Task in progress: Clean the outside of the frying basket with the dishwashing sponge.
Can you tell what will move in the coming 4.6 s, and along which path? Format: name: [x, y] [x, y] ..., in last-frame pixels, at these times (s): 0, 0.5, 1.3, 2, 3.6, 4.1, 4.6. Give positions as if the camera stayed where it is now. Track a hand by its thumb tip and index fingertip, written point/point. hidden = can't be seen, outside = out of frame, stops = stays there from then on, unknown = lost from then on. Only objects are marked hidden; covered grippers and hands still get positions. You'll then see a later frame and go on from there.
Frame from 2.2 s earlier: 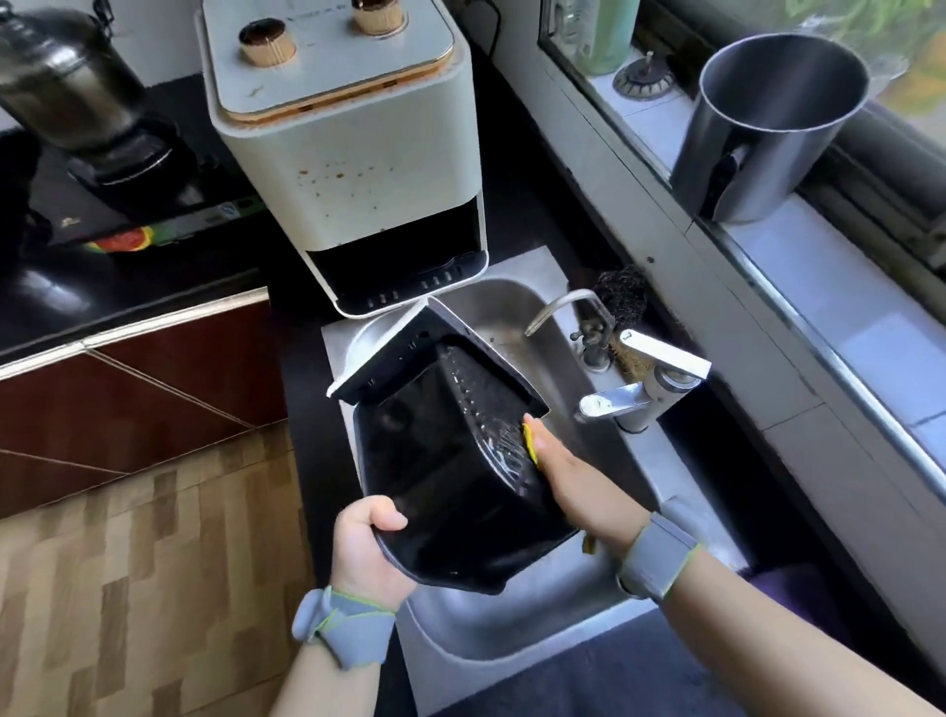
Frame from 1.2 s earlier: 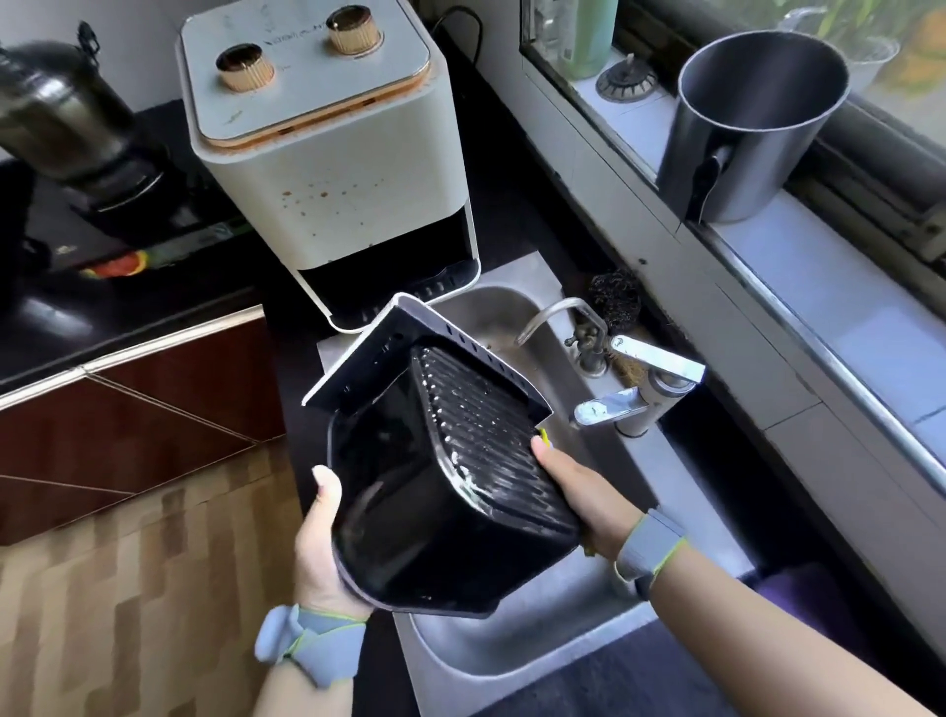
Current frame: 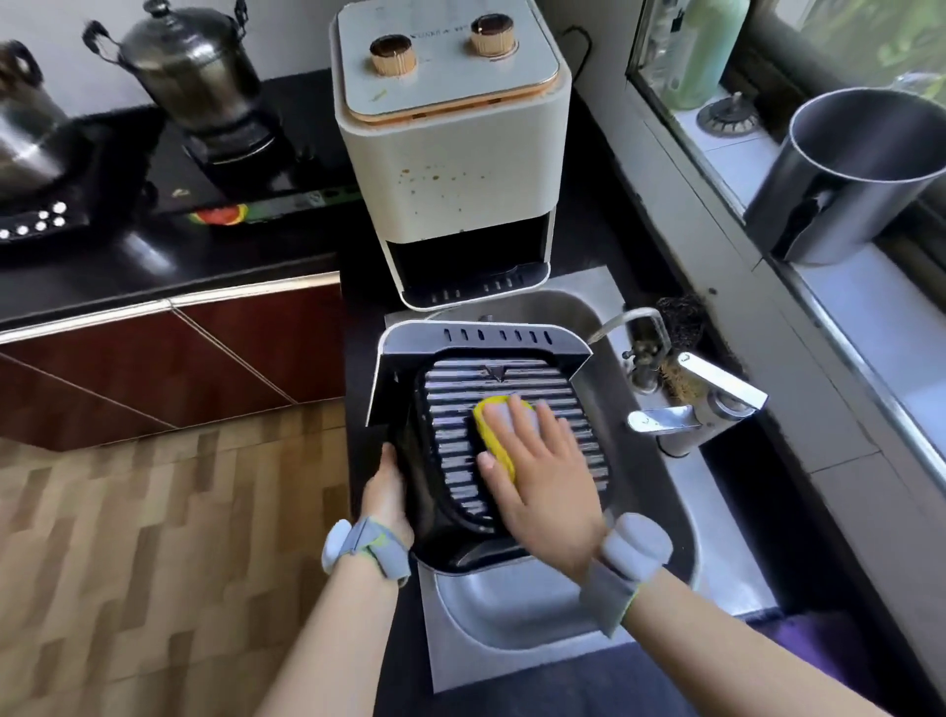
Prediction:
black air fryer basket with white front: [480, 444] [477, 444] [483, 448] [461, 424] [503, 388] [479, 385] [511, 388]
yellow and grey dishwashing sponge: [503, 429] [527, 378] [488, 389] [567, 401] [531, 414] [529, 452] [578, 470]
left hand: [394, 437]/[422, 459] [378, 438]/[416, 459] [385, 441]/[420, 462] [365, 407]/[401, 434] [424, 394]/[455, 383] [418, 399]/[412, 401] [420, 398]/[433, 395]
right hand: [483, 450]/[487, 400] [512, 397]/[521, 352] [489, 412]/[480, 371] [554, 414]/[557, 379] [510, 462]/[523, 397] [529, 470]/[521, 452] [587, 471]/[584, 458]

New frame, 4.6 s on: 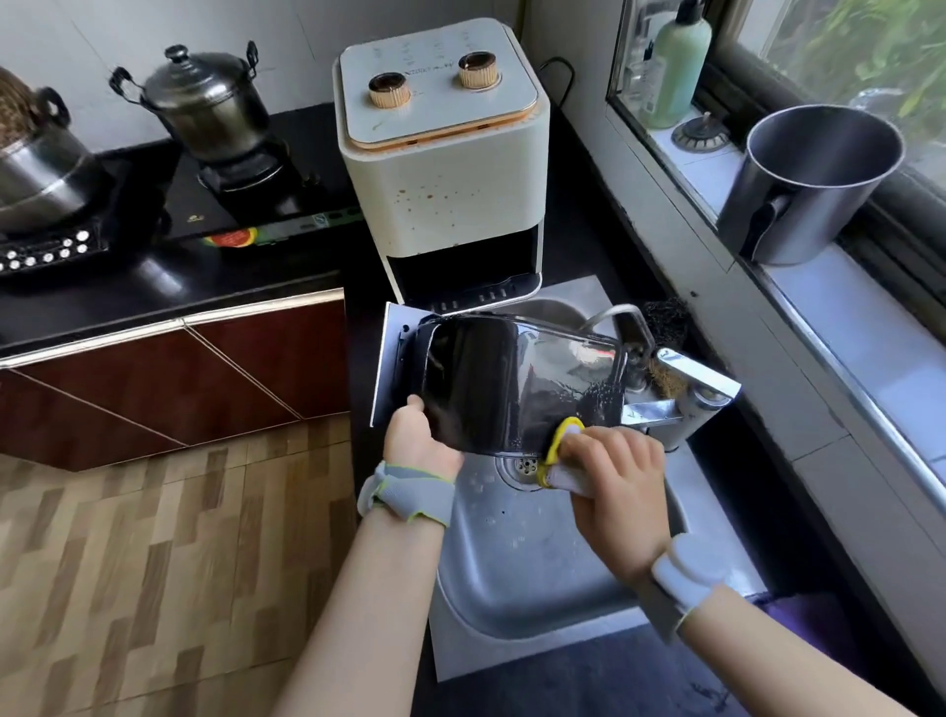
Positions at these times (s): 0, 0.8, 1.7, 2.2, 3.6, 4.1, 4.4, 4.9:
black air fryer basket with white front: [503, 384] [520, 388] [511, 472] [507, 450] [517, 434] [518, 452] [525, 457] [525, 449]
yellow and grey dishwashing sponge: [563, 454] [579, 457] [526, 472] [526, 488] [596, 473] [551, 451] [576, 500] [591, 503]
left hand: [419, 394]/[431, 393] [434, 411]/[447, 391] [494, 420]/[530, 429] [475, 427]/[512, 431] [465, 414]/[484, 405] [500, 403]/[521, 398] [494, 425]/[522, 419] [494, 417]/[526, 412]
right hand: [572, 456]/[568, 441] [587, 450]/[591, 448] [564, 468]/[540, 454] [546, 496]/[545, 481] [604, 475]/[612, 471] [561, 464]/[561, 466] [590, 519]/[594, 519] [601, 509]/[601, 506]

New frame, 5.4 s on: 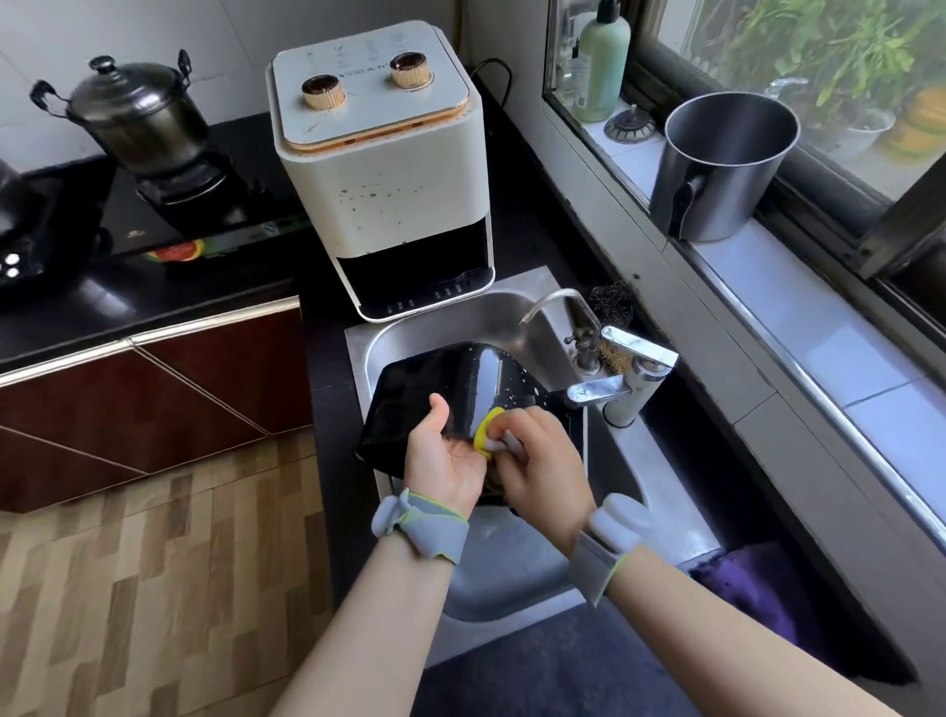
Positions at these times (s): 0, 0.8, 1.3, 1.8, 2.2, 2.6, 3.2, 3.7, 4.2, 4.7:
black air fryer basket with white front: [470, 417] [456, 419] [456, 428] [462, 447] [479, 484] [484, 473] [478, 425] [479, 427] [476, 415] [483, 461]
yellow and grey dishwashing sponge: [494, 433] [482, 348] [474, 364] [479, 379] [483, 391] [550, 434] [544, 405] [544, 405] [532, 427] [478, 503]
left hand: [445, 390]/[483, 386] [429, 378]/[471, 365] [427, 379]/[473, 372] [434, 395]/[476, 390] [473, 419]/[497, 411] [480, 394]/[496, 390] [482, 337]/[497, 335] [476, 339]/[495, 367] [452, 458]/[468, 464] [432, 476]/[445, 454]
right hand: [504, 455]/[494, 443] [471, 375]/[451, 343] [460, 381]/[437, 347] [445, 358]/[429, 345] [485, 412]/[463, 406] [560, 443]/[544, 439] [545, 431]/[530, 428] [520, 418]/[512, 412] [492, 440]/[487, 446] [481, 487]/[476, 495]

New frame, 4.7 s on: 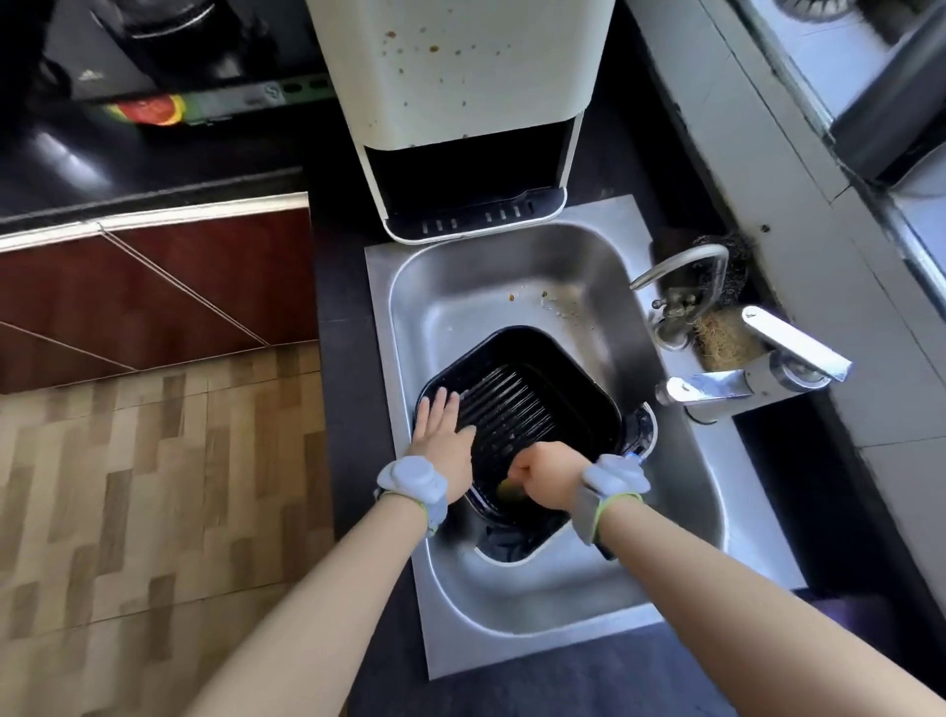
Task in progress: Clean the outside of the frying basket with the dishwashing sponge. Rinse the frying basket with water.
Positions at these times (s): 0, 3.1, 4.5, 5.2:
black air fryer basket with white front: [520, 436] [540, 456] [538, 435] [538, 435]
yellow and grey dishwashing sponge: [511, 488] [528, 476] [639, 422] [635, 426]
left hand: [459, 448]/[474, 420] [480, 375]/[488, 362] [622, 426]/[641, 406] [611, 404]/[630, 401]
right hand: [518, 471]/[508, 477] [525, 458]/[532, 467] [715, 339]/[711, 321] [669, 442]/[657, 443]

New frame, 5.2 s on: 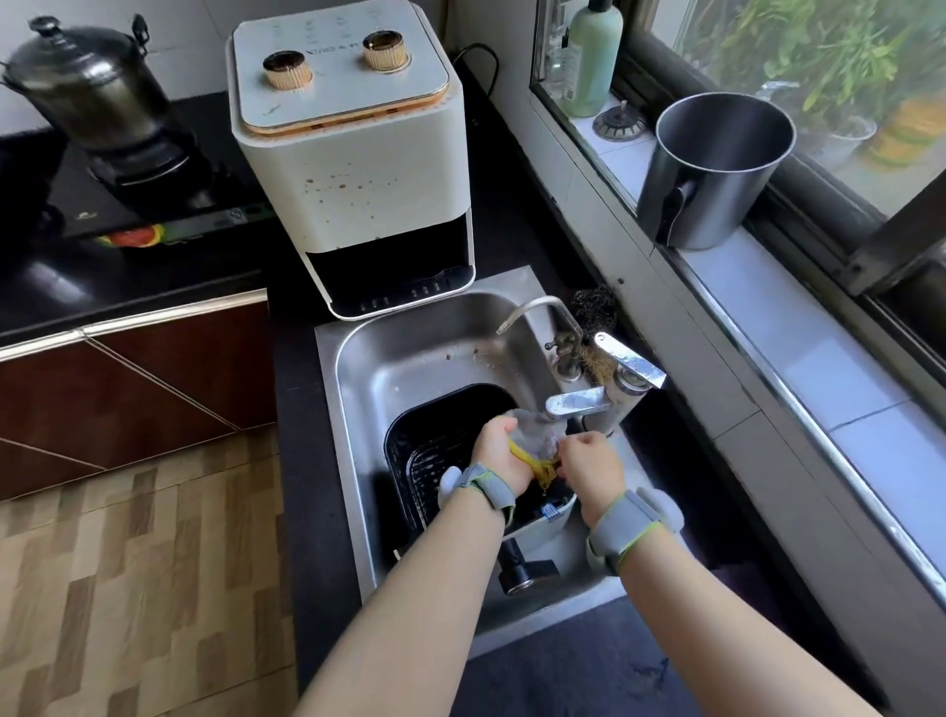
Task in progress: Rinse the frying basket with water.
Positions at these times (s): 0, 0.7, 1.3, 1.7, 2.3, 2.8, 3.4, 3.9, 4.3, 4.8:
black air fryer basket with white front: [470, 467] [470, 467] [470, 467] [470, 467] [471, 469] [489, 464] stops
yellow and grey dishwashing sponge: [535, 441] [529, 417] [518, 414] [537, 425] [516, 456] [527, 445] [517, 435] [509, 427] [506, 421] [511, 437]
left hand: [516, 425]/[530, 420] [517, 411]/[531, 416] [509, 414]/[522, 422] [520, 394]/[538, 403] [513, 418]/[519, 427] [532, 432]/[535, 431] [505, 415]/[513, 418] [505, 405]/[521, 408] [501, 403]/[514, 411] [494, 421]/[510, 416]
right hand: [562, 449]/[552, 451] [518, 415]/[519, 408] [518, 407]/[502, 418] [554, 432]/[547, 424] [549, 470]/[550, 470] [558, 480]/[561, 471] [519, 449]/[517, 439] [514, 429]/[504, 413] [522, 427]/[519, 420] [512, 422]/[505, 415]

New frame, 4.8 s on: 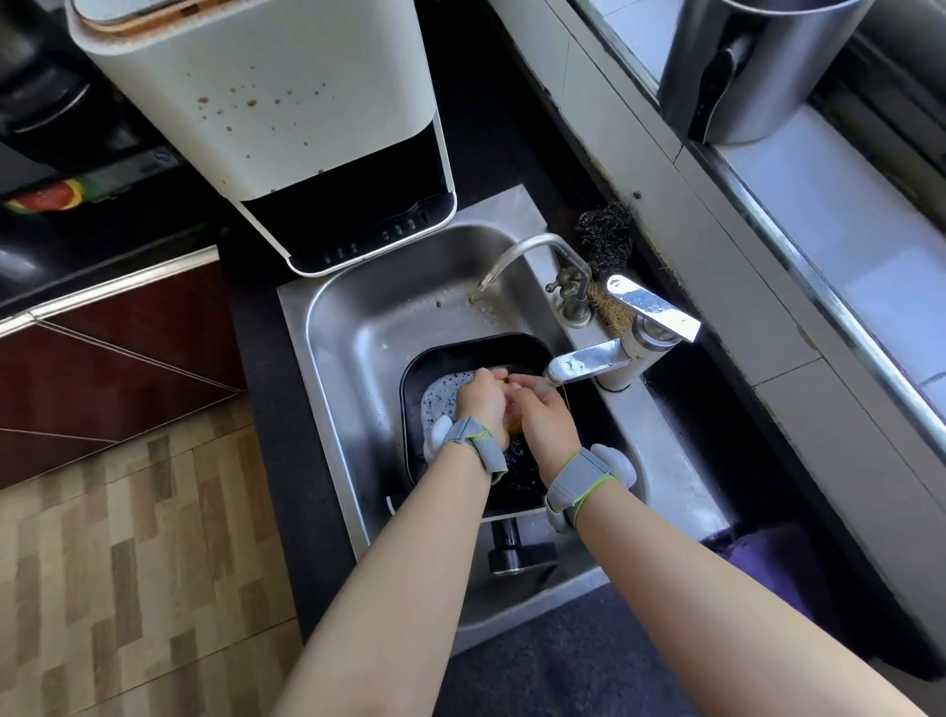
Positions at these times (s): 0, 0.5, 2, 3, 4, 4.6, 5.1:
black air fryer basket with white front: [488, 429] [488, 429] [488, 429] [487, 436] [469, 428] [449, 410] [431, 402]
yellow and grey dishwashing sponge: [511, 402] [531, 392] [513, 409] [557, 429] [559, 389] [552, 412] [526, 463]
left hand: [491, 383]/[509, 377] [520, 367]/[545, 371] [489, 378]/[498, 389] [539, 542]/[510, 571] [472, 449]/[467, 470] [449, 393]/[425, 406] [477, 395]/[459, 383]
right hand: [512, 386]/[502, 380] [536, 388]/[530, 399] [507, 398]/[509, 380] [564, 436]/[550, 424] [579, 395]/[568, 389] [551, 427]/[544, 424] [525, 472]/[528, 466]

